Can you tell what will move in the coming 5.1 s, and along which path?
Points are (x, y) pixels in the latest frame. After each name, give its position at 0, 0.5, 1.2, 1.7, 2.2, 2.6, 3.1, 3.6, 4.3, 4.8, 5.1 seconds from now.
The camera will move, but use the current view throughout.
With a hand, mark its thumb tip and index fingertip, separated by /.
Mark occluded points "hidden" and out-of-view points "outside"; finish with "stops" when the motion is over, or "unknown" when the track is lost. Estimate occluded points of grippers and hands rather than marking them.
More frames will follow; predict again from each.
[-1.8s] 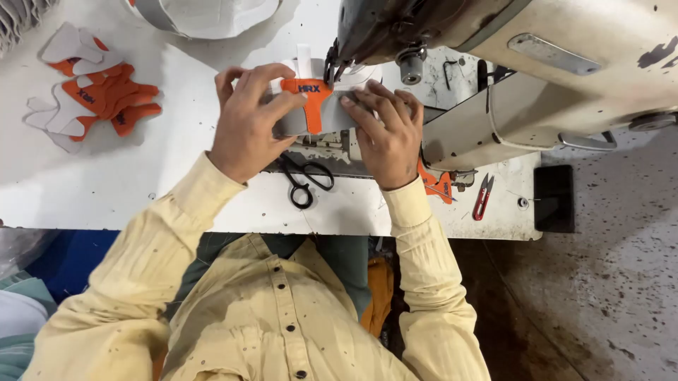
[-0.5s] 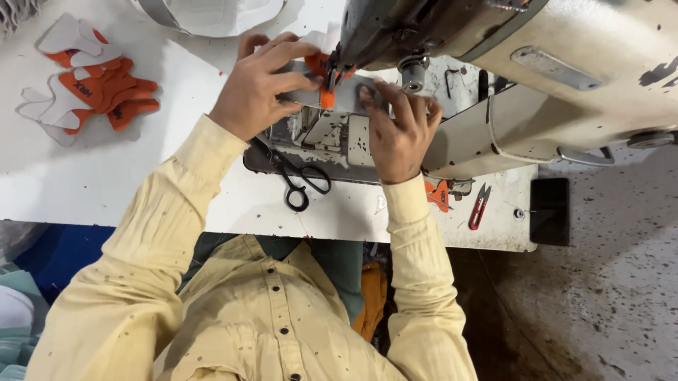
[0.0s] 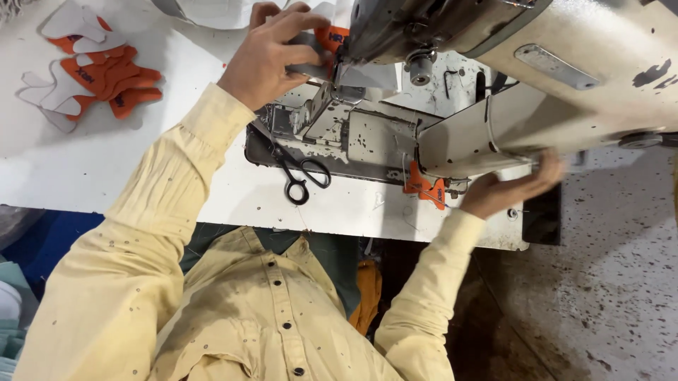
grey and white shoe upper with orange heel patch: (344, 66) (324, 78) stops
grey and white shoe upper: hidden hidden outside (253, 179) (289, 145) (293, 140) (287, 139) (285, 139) (286, 136) (289, 141) (290, 142)
left hand: (307, 73)/(308, 68) (284, 97)/(283, 61) outside (167, 153)/(145, 136) (324, 171)/(308, 135) (331, 174)/(294, 113) (312, 176)/(299, 179) (313, 175)/(296, 181) (314, 171)/(292, 180) (133, 81)/(89, 63) (121, 91)/(101, 90)
right hand: (500, 148)/(544, 148) (370, 171)/(369, 166) (343, 189)/(341, 185) (343, 201)/(339, 185) (345, 195)/(344, 162) (349, 175)/(342, 160) (345, 179)/(341, 159) (348, 175)/(334, 160) (334, 174)/(332, 165) (338, 175)/(339, 168) (340, 174)/(341, 171)

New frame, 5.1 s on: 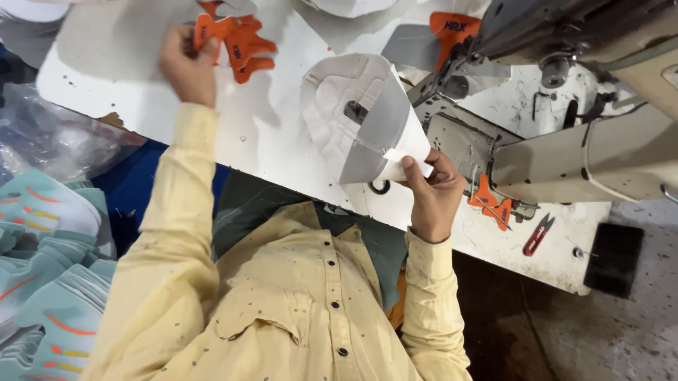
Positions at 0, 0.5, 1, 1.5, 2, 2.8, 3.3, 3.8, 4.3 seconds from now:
grey and white shoe upper: (366, 116) (366, 118) (370, 106) (369, 102) (363, 101) (357, 112) (356, 134) (432, 185) (429, 106)
orange HRX heel patch: (212, 32) (206, 64) (367, 154) (383, 142) (382, 144) (382, 151) (362, 162) (413, 194) (423, 101)
left hand: (216, 42)/(199, 37) (201, 87)/(192, 88) (365, 154)/(362, 135) (379, 144)/(380, 132) (379, 146)/(377, 131) (382, 169)/(371, 139) (358, 167)/(352, 140) (407, 205)/(420, 161) (414, 109)/(424, 55)
right hand: (408, 159)/(408, 156) (404, 153)/(406, 146) (404, 151)/(407, 143) (402, 150)/(403, 145) (399, 151)/(403, 140) (395, 159)/(407, 146) (419, 182)/(406, 166) (454, 226)/(432, 179) (457, 139)/(443, 88)

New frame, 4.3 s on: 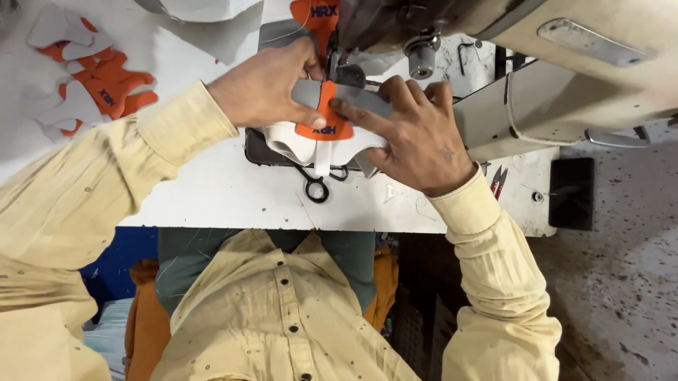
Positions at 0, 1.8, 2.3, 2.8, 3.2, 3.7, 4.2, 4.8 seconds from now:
grey and white shoe upper with orange heel patch: (302, 21) hidden hidden hidden hidden (237, 61) stops
grey and white shoe upper: (334, 122) (342, 83) (338, 83) (309, 88) (305, 95) (319, 98) (322, 96) (324, 108)
orange HRX heel patch: (326, 119) (322, 64) (321, 51) (312, 54) (302, 73) (308, 81) (309, 76) (310, 87)
black scissors: (316, 180) (316, 180) (316, 180) (316, 180) (316, 180) (316, 180) (316, 180) (304, 193)
right hand: (372, 148)/(337, 103) (345, 134)/(338, 85) (356, 112)/(350, 80) (371, 105)/(347, 76) (383, 78)/(360, 75) (369, 60)/(365, 57) (395, 108)/(398, 90) (307, 210)/(312, 185)

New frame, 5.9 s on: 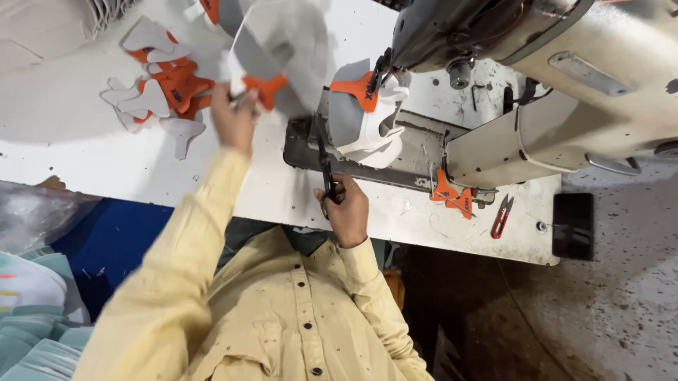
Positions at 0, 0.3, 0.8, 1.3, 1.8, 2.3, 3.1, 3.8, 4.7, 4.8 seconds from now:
grey and white shoe upper: (363, 114) (363, 114) (370, 110) (368, 108) (363, 103) (365, 100) (365, 102) (371, 106) (379, 89) (380, 88)
orange HRX heel patch: (360, 90) (360, 90) (375, 88) (370, 83) (366, 61) (364, 64) (352, 82) (364, 103) (373, 79) (376, 80)
black scissors: (326, 167) (328, 166) (346, 172) stops
left hand: (254, 91)/(243, 87) (286, 8)/outside (351, 83)/(346, 59) (364, 100)/(360, 75) (362, 77)/(356, 56) (359, 86)/(352, 66) (330, 75)/(325, 80) (357, 139)/(359, 111) (349, 105)/(364, 87) (352, 107)/(365, 90)
right hand: (317, 190)/(331, 181) (331, 199)/(333, 182) (369, 156)/(391, 128) (363, 156)/(370, 128) (381, 127)/(383, 103) (393, 120)/(393, 98) (388, 123)/(400, 97) (405, 106)/(392, 96) (422, 104)/(405, 84) (421, 108)/(407, 90)

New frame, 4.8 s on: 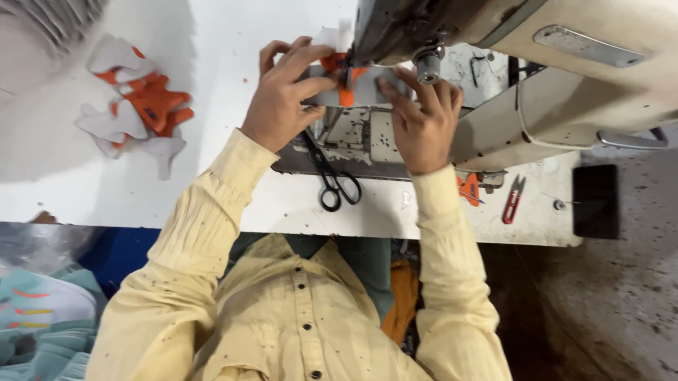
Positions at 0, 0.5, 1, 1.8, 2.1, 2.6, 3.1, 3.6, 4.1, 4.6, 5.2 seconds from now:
grey and white shoe upper: (350, 85) (348, 74) (313, 104) stops
orange HRX heel patch: (344, 76) (340, 57) (356, 73) stops
grey and white shoe upper: hidden hidden outside (142, 170) (297, 170) (300, 163) (300, 160) (299, 160) (303, 161) (287, 164) (298, 160)
orange HRX heel patch: (164, 151) (164, 151) (164, 151) (164, 151) (164, 151) (164, 151) (164, 151) (164, 151) (164, 151) (216, 150) (183, 162)
left hand: (324, 107)/(333, 89) (324, 89)/(332, 74) (140, 86)/(74, 67) (91, 183)/(72, 178) (316, 201)/(309, 173) (339, 181)/(309, 148) (327, 194)/(315, 185) (322, 192)/(313, 179) (324, 186)/(311, 176) (221, 158)/(210, 143) (197, 171)/(195, 173)
right hand: (401, 99)/(381, 82) (521, 159)/(575, 140) (347, 205)/(347, 183) (327, 225)/(318, 202) (351, 203)/(356, 182) (358, 197)/(351, 178) (360, 187)/(346, 178) (354, 190)/(345, 180) (401, 187)/(346, 181) (343, 184)/(345, 181) (347, 180)/(347, 176)

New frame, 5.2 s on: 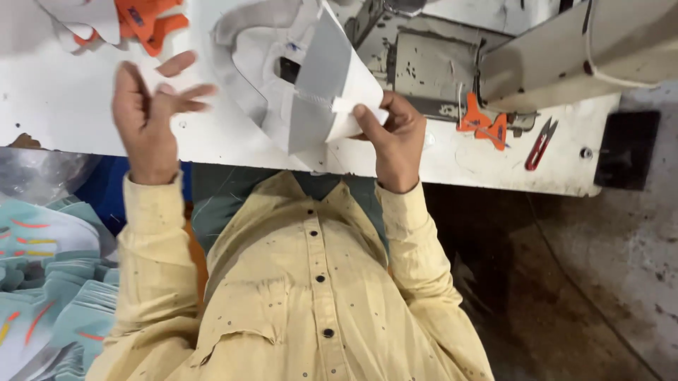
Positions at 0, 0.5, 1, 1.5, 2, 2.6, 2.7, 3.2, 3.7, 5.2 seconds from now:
grey and white shoe upper: (299, 76) (309, 70) (312, 66) (311, 56) (306, 54) (298, 55) (300, 55) (283, 68) (280, 109) (369, 23)
orange HRX heel patch: (159, 79) (303, 122) (325, 137) (347, 103) (340, 101) (330, 107) (329, 107) (305, 119) (244, 167) outside
left hand: (169, 83)/(167, 87) (291, 118)/(272, 94) (306, 133)/(301, 115) (332, 98)/(314, 78) (331, 98)/(312, 75) (332, 102)/(314, 77) (333, 106)/(310, 72) (338, 131)/(326, 100) (299, 165)/(288, 112) (360, 21)/outside
right hand: (358, 108)/(358, 104) (360, 105)/(361, 101) (359, 104)/(359, 98) (359, 103)/(358, 95) (356, 105)/(357, 95) (351, 110)/(358, 103) (351, 109)/(357, 103) (350, 120)/(355, 112) (357, 157)/(371, 121) (443, 40)/outside

